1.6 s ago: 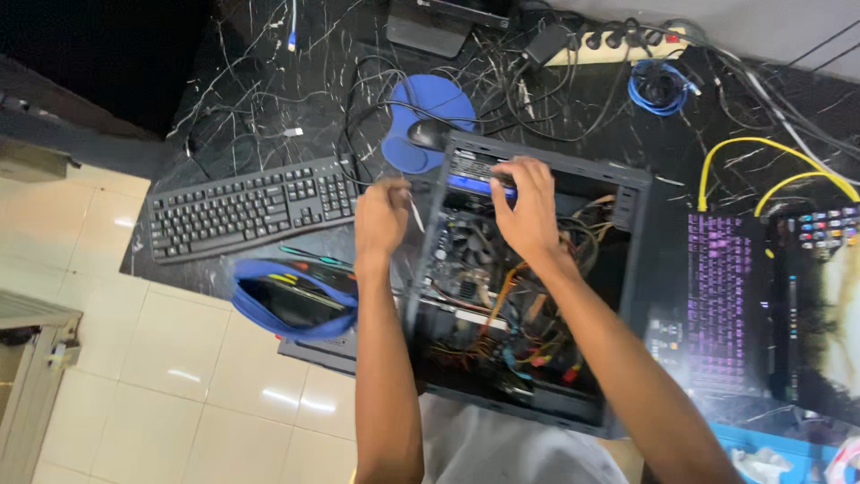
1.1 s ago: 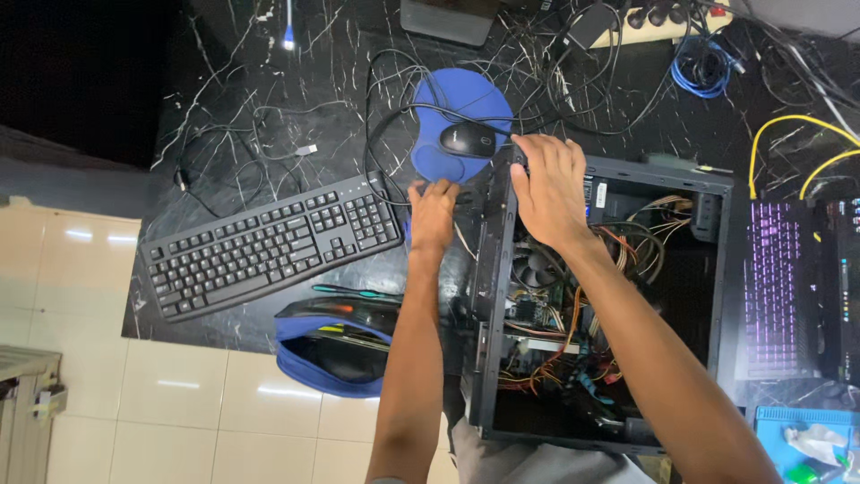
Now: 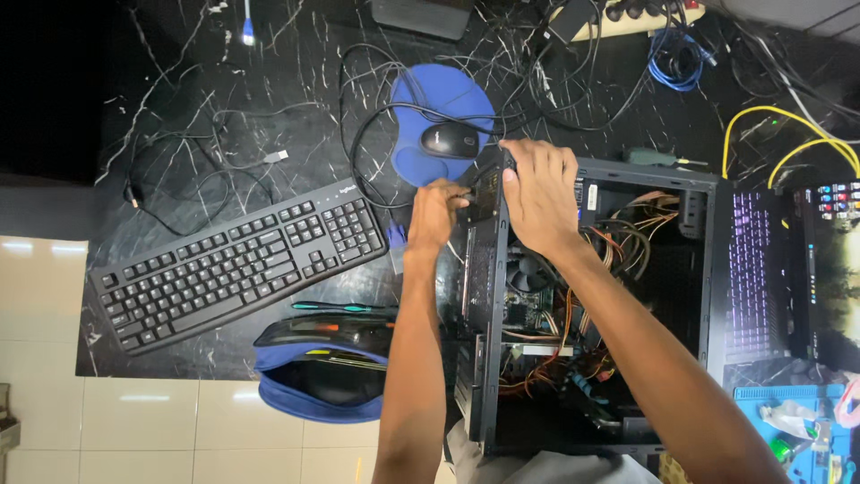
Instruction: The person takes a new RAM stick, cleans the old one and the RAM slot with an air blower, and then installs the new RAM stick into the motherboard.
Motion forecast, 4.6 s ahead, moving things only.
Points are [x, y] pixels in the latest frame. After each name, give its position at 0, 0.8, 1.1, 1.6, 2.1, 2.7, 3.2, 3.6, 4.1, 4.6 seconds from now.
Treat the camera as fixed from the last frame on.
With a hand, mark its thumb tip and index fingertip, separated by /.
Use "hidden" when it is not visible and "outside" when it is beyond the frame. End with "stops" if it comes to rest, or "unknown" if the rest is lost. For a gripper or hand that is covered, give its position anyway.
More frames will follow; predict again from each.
left hand: [470, 203]/[476, 198] [485, 183]/[479, 194] [539, 174]/[484, 194] [541, 189]/[498, 185] [566, 181]/[505, 190] [646, 245]/[637, 204] [623, 247]/[631, 211] [627, 251]/[632, 216] [558, 245]/[528, 205] [533, 246]/[518, 209]
right hand: [507, 176]/[503, 146] [506, 183]/[503, 146] [538, 188]/[553, 147] [535, 184]/[552, 149] [560, 200]/[573, 151] [766, 202]/[706, 213] [791, 203]/[720, 219] [811, 195]/[733, 216] [687, 216]/[705, 185] [690, 214]/[711, 181]

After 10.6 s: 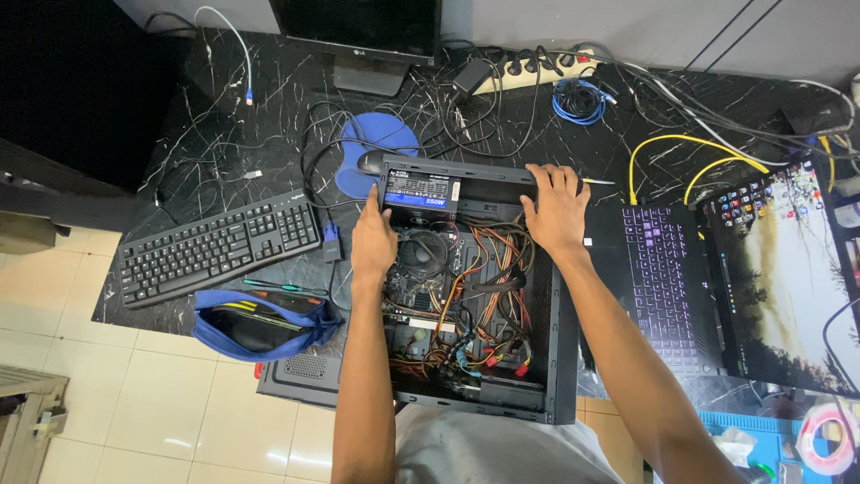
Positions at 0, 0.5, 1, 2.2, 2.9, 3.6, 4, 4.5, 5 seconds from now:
blue zippered tool pouch: [263, 323] [263, 323] [263, 323] [237, 320] [241, 313] stops
black video adapter cable with blue VGA plug: [332, 246] [332, 246] [332, 246] [332, 246] [332, 246] [317, 252] [324, 250] [312, 256] [324, 262]
left hand: [386, 217]/[374, 195] [386, 218]/[374, 194] [387, 219]/[374, 195] [244, 341]/[240, 349] [277, 258]/[278, 249] [330, 310]/[320, 301] [341, 314]/[333, 310] [318, 319]/[319, 313] [401, 338]/[414, 325]
right hand: [525, 201]/[531, 174] [525, 200]/[531, 174] [526, 200]/[532, 173] [269, 348]/[249, 326] [361, 227]/[349, 214] [351, 207]/[348, 193] [360, 210]/[349, 211] [381, 267]/[370, 255] [452, 347]/[450, 346]

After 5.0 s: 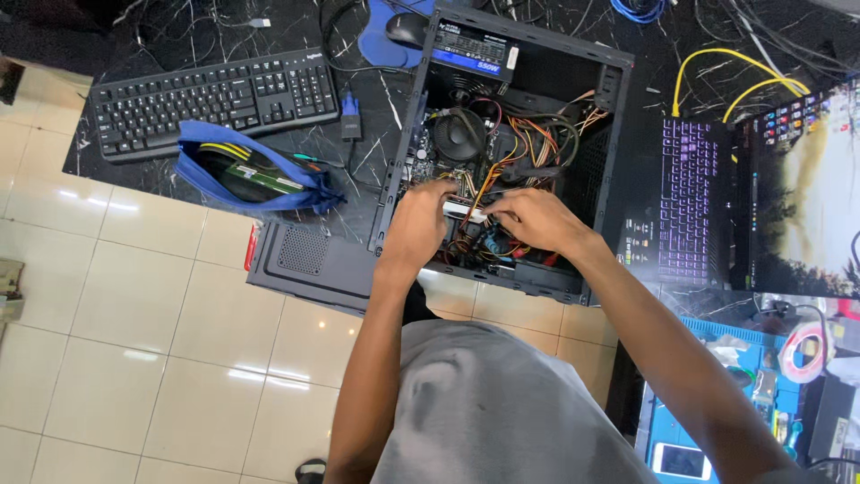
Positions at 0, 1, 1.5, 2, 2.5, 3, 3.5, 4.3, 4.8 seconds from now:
left hand: [446, 201]/[460, 190] [448, 219]/[463, 211] [445, 219]/[461, 212] [445, 219]/[459, 213] [446, 221]/[460, 213] [445, 219]/[461, 210] [447, 222]/[460, 213] [392, 77]/[393, 79] [415, 35]/[423, 57]
right hand: [497, 219]/[491, 221] [510, 230]/[491, 223] [510, 229]/[491, 223] [508, 228]/[491, 225] [509, 227]/[489, 223] [510, 228]/[492, 222] [507, 222]/[492, 220] [443, 41]/outside [417, 34]/outside

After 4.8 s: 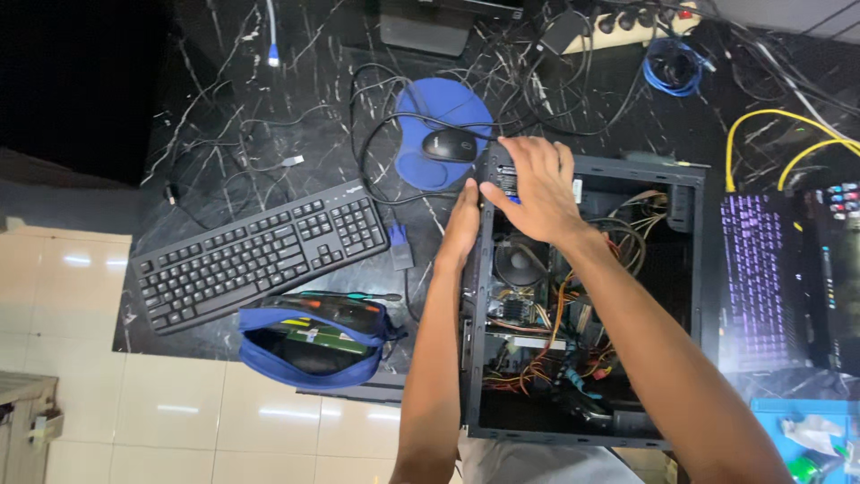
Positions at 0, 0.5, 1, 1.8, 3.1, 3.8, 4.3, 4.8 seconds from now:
left hand: [473, 182]/[474, 187] [479, 182]/[474, 190] [476, 182]/[472, 190] [470, 191]/[471, 189] [436, 185]/[445, 198] [560, 310]/[550, 312] [544, 301]/[536, 309] [525, 303]/[515, 309]
right hand: [483, 195]/[503, 144] [482, 191]/[501, 144] [481, 191]/[501, 144] [479, 188]/[496, 143] [483, 188]/[497, 144] [607, 233]/[604, 228] [574, 255]/[566, 252] [565, 250]/[558, 248]

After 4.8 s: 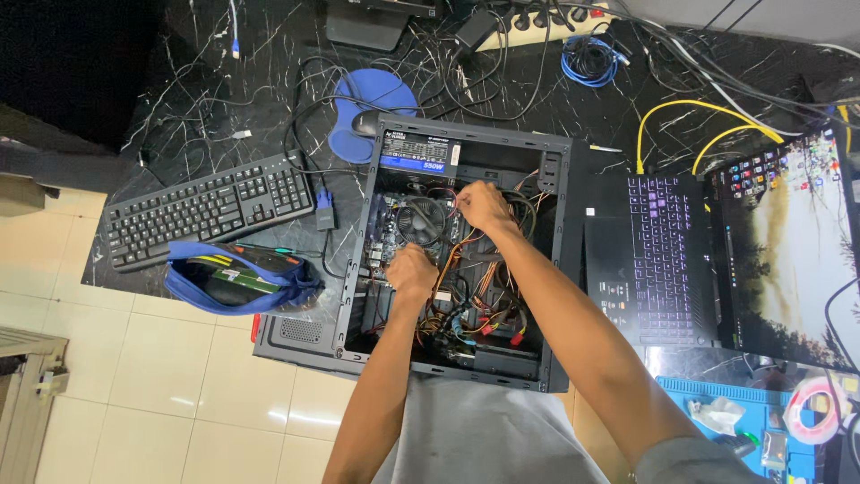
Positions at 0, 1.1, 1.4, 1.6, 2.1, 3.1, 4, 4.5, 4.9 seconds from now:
green RAM stick: hidden hidden hidden hidden hidden hidden [449, 229] [491, 206] [668, 274]
left hand: [422, 257]/[414, 262] [423, 263]/[415, 262] [434, 266]/[429, 264] [432, 263]/[428, 264] [432, 260]/[425, 262] [438, 266]/[425, 266] [441, 267]/[426, 260] [444, 270]/[428, 272] [631, 277]/[616, 259]
right hand: [454, 207]/[451, 207] [446, 207]/[450, 202] [452, 205]/[449, 206] [452, 208]/[449, 208] [454, 209]/[450, 210] [456, 204]/[450, 203] [445, 214]/[454, 230] [510, 195]/[513, 201] [704, 294]/[686, 295]

